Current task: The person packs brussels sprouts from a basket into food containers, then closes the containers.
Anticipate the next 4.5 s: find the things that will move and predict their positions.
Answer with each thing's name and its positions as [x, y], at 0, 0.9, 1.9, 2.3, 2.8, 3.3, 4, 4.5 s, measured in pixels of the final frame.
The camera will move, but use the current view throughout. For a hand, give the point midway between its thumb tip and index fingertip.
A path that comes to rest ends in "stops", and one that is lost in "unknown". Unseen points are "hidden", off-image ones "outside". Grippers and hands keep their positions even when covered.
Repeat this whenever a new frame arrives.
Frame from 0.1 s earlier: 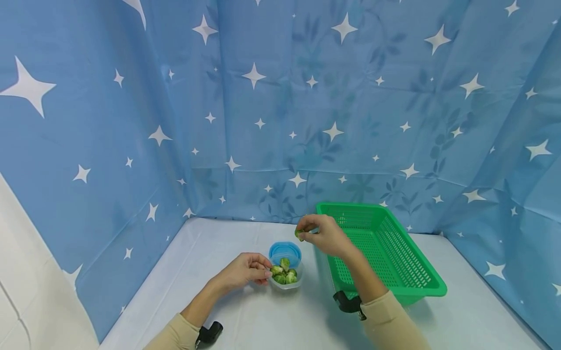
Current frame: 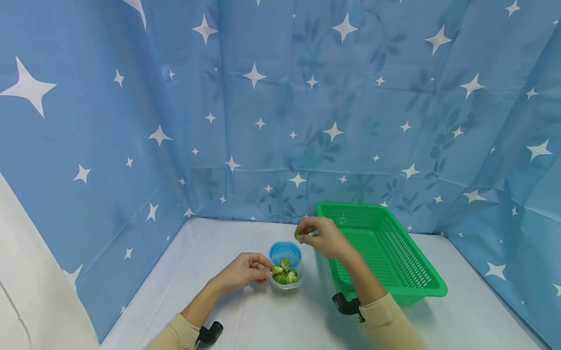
green brussels sprout: [298, 235] [298, 249] [297, 260] [297, 263] [296, 265] [295, 269] stops
right hand: [301, 238] [299, 250] [297, 259] [297, 261] [296, 264] stops

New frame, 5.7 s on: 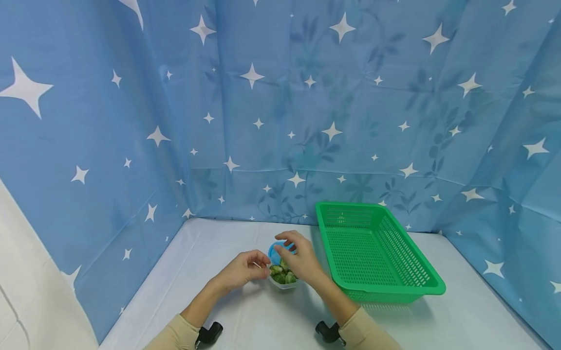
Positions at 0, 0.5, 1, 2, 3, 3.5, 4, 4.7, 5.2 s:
translucent blue container lid: [282, 253] [282, 253] [282, 253] [284, 248] [283, 233] [280, 237] [282, 251] [284, 262] [284, 266]
left hand: [274, 269] [274, 252] [273, 247] [276, 248] [273, 234] [270, 235] [272, 248] [275, 258] [276, 261]
right hand: [278, 244] [291, 237] [296, 242] [302, 246] [299, 232] [295, 234] [294, 243] [296, 251] [297, 253]

